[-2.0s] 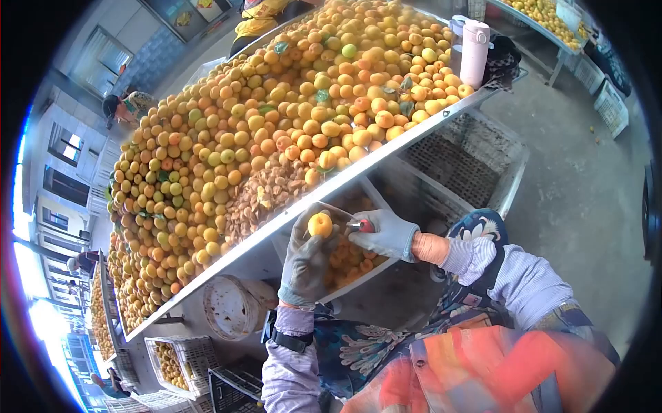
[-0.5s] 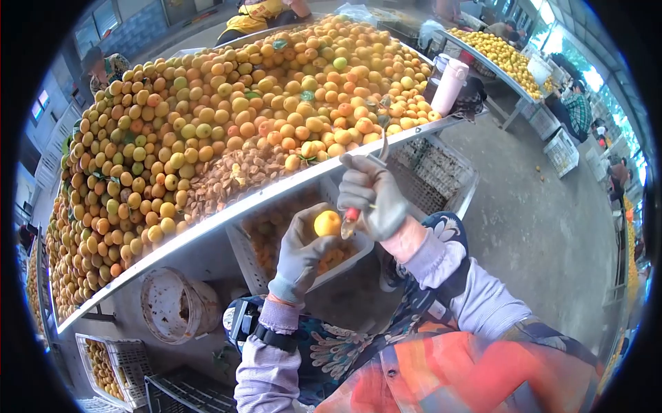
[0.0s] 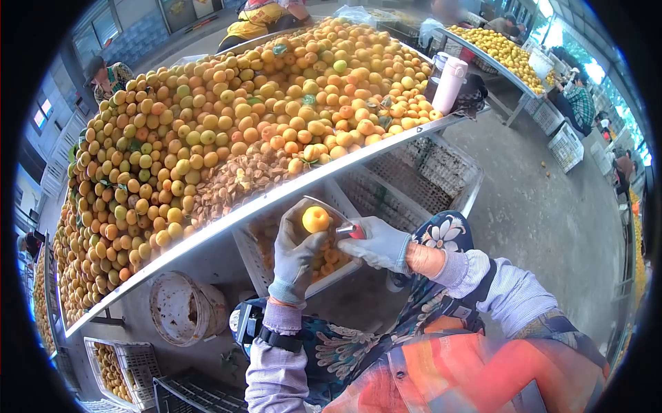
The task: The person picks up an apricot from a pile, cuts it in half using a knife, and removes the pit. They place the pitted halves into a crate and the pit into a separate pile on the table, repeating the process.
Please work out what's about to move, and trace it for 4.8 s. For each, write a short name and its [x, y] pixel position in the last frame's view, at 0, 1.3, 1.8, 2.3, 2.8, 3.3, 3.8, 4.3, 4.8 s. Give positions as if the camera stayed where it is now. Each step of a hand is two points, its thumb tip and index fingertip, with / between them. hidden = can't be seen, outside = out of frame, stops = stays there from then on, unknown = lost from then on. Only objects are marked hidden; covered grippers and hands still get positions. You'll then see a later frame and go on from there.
red-handled curved knife: [345, 226] [343, 230] [335, 230] [335, 235] [337, 234] [331, 240] [334, 243] [328, 244] [430, 154]
left hand: [328, 233]/[312, 205] [335, 233]/[324, 205] [325, 224]/[320, 206] [313, 218]/[307, 203] [325, 224]/[313, 201] [314, 218]/[326, 219] [324, 219]/[328, 220] [322, 218]/[329, 223] [306, 234]/[281, 223]
right hand: [340, 245]/[338, 241] [340, 246]/[342, 243] [325, 248]/[330, 248] [326, 251]/[325, 253] [327, 249]/[328, 249] [326, 254]/[324, 256] [324, 249]/[326, 249] [324, 269]/[323, 274] [405, 154]/[400, 154]

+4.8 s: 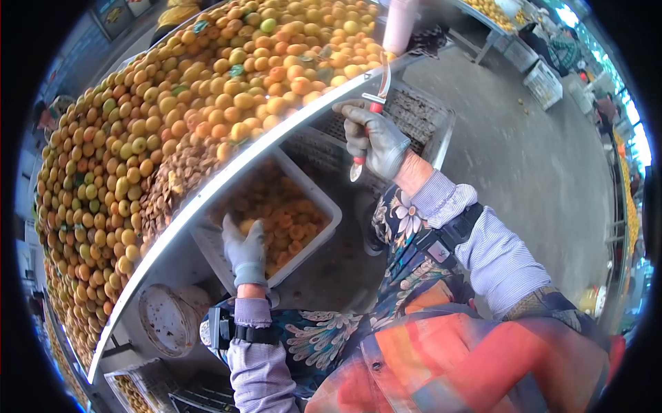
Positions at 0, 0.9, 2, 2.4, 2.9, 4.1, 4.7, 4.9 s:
red-handled curved knife: [376, 105] [432, 96] [434, 100] [437, 100] [443, 103] [276, 120] [261, 125] [270, 123]
yellow apricot: hidden hidden hidden hidden hidden [271, 192] [257, 197] [257, 202]
left hand: [254, 223]/[228, 216] [354, 190]/[347, 184] [372, 204]/[371, 203] [368, 201]/[368, 201] [364, 196]/[365, 196] [245, 185]/[281, 187] [237, 191]/[264, 191] [235, 199]/[261, 197]
right hand: [344, 112]/[337, 113] [417, 102]/[405, 97] [427, 108]/[418, 109] [425, 107]/[415, 105] [427, 100]/[417, 97] [246, 136]/[237, 136] [237, 139]/[231, 137] [245, 131]/[241, 132]

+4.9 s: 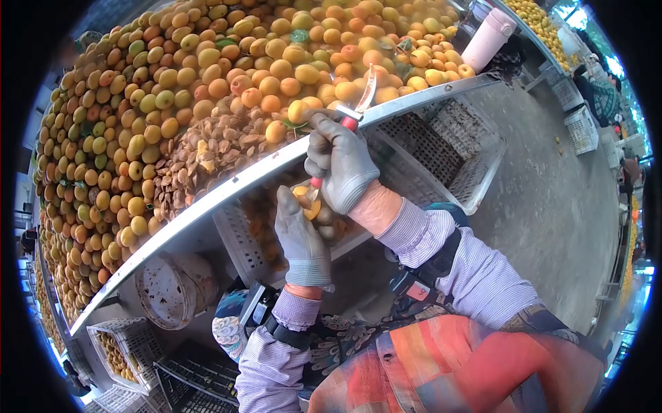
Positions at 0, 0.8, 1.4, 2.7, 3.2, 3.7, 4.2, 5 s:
red-handled curved knife: [351, 118] [390, 92] [416, 86] [478, 85] [398, 99] [318, 174] [314, 189] [305, 184]
yellow apricot: [306, 200] [303, 186] [178, 127] hidden hidden hidden hidden hidden
orange apricot: hidden hidden hidden [355, 51] [347, 70] [286, 165] [284, 170] [283, 161]
left hand: [281, 193]/[311, 195] [282, 182]/[304, 163] [197, 110]/[193, 112] [354, 63]/[352, 38] [360, 80]/[342, 50] [298, 181]/[285, 151] [298, 188]/[286, 158] [300, 170]/[276, 135]
right hand: [316, 118]/[310, 117] [355, 82]/[345, 79] [387, 72]/[376, 69] [461, 72]/[445, 66] [390, 107]/[379, 106] [317, 193]/[319, 192] [301, 204]/[302, 202] [294, 196]/[295, 195]

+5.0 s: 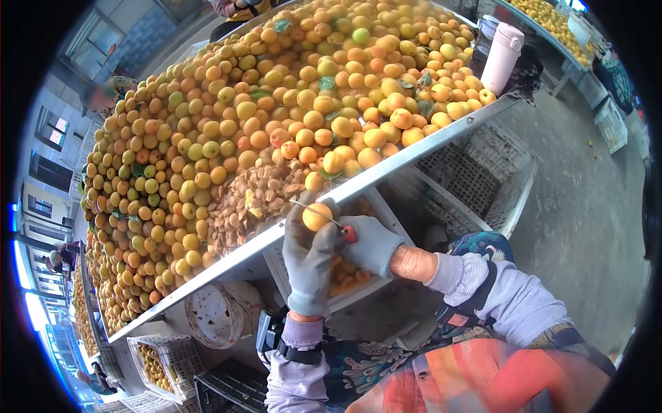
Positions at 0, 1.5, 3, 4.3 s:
red-handled curved knife: [341, 227] [354, 201] [378, 178] [451, 127]
orange apricot: [317, 216] [332, 226] [351, 252] [229, 194]
left hand: [330, 224]/[310, 193] [337, 232]/[333, 218] [345, 243]/[346, 229] [247, 180]/[241, 169]
right hand: [332, 238]/[334, 236] [328, 211]/[322, 211] [349, 180]/[338, 191] [433, 114]/[415, 122]

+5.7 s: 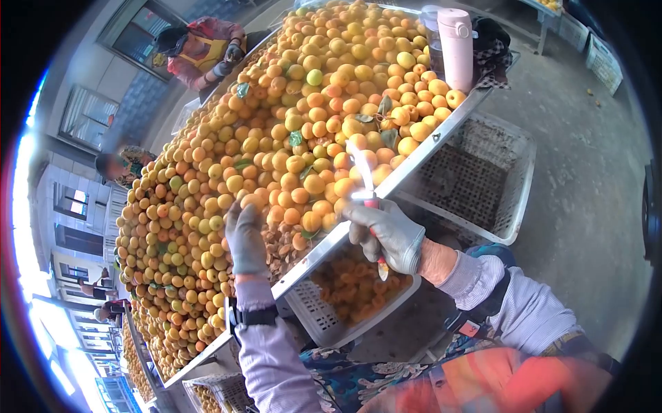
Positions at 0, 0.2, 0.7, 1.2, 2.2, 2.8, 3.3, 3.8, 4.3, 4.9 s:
red-handled curved knife: [368, 200] [343, 229] [325, 278] [329, 285] [339, 285] [337, 284] [328, 287] [325, 263] stops
orange-red apricot: [251, 203] [274, 245] [300, 284] [303, 286] [309, 285] [308, 284] [293, 282] [317, 286] [314, 287] [319, 289]
left hand: [254, 207]/[252, 199] [269, 253]/[267, 229] [310, 290]/[292, 271] [321, 292]/[296, 275] [320, 292]/[315, 290] [309, 290]/[309, 274] [293, 291]/[296, 271] [331, 289]/[316, 274] [315, 288]/[315, 276] [307, 288]/[314, 277]
right hand: [349, 207]/[344, 217] [330, 246]/[332, 254] [322, 292]/[332, 288] [331, 301]/[337, 299] [337, 292]/[341, 294] [335, 295]/[334, 290] [318, 295]/[320, 290] [308, 277]/[312, 275] [312, 278]/[310, 275] [316, 277]/[313, 276]

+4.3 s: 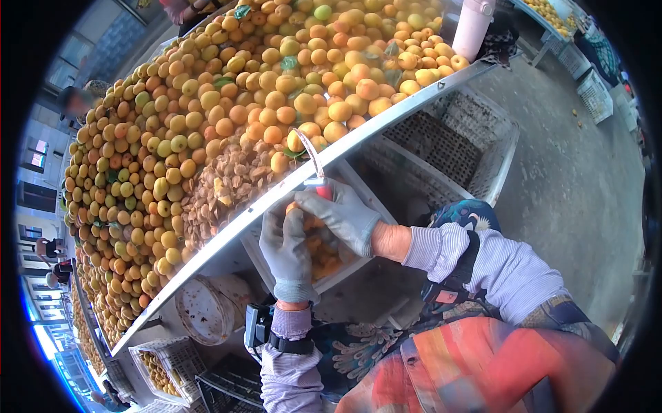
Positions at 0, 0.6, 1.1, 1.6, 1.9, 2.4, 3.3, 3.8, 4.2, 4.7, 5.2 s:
red-handled curved knife: [321, 184] [322, 182] [351, 133] [348, 133] [356, 129] [360, 134] [384, 104] [399, 96] [413, 93] [410, 97] [430, 90]
orange-red apricot: [297, 212] [301, 218] [308, 212] [333, 216] [331, 217] [337, 220] [294, 197] [295, 216] hidden hidden hidden
left hand: [299, 213]/[297, 200] [285, 216]/[294, 205] [292, 213]/[300, 202] [325, 218]/[333, 203] [329, 220]/[328, 202] [332, 223]/[331, 199] [287, 209]/[285, 185] [299, 221]/[292, 210] [287, 212]/[281, 196] [288, 79]/[266, 61] [296, 87]/[281, 74]
right hand: [299, 198]/[293, 197] [303, 197]/[297, 199] [325, 142]/[321, 157] [321, 138]/[312, 150] [324, 141]/[315, 148] [333, 138]/[326, 145] [358, 98]/[346, 106] [376, 89]/[362, 97] [393, 86]/[380, 96] [391, 91]/[377, 104] [416, 86]/[397, 95]

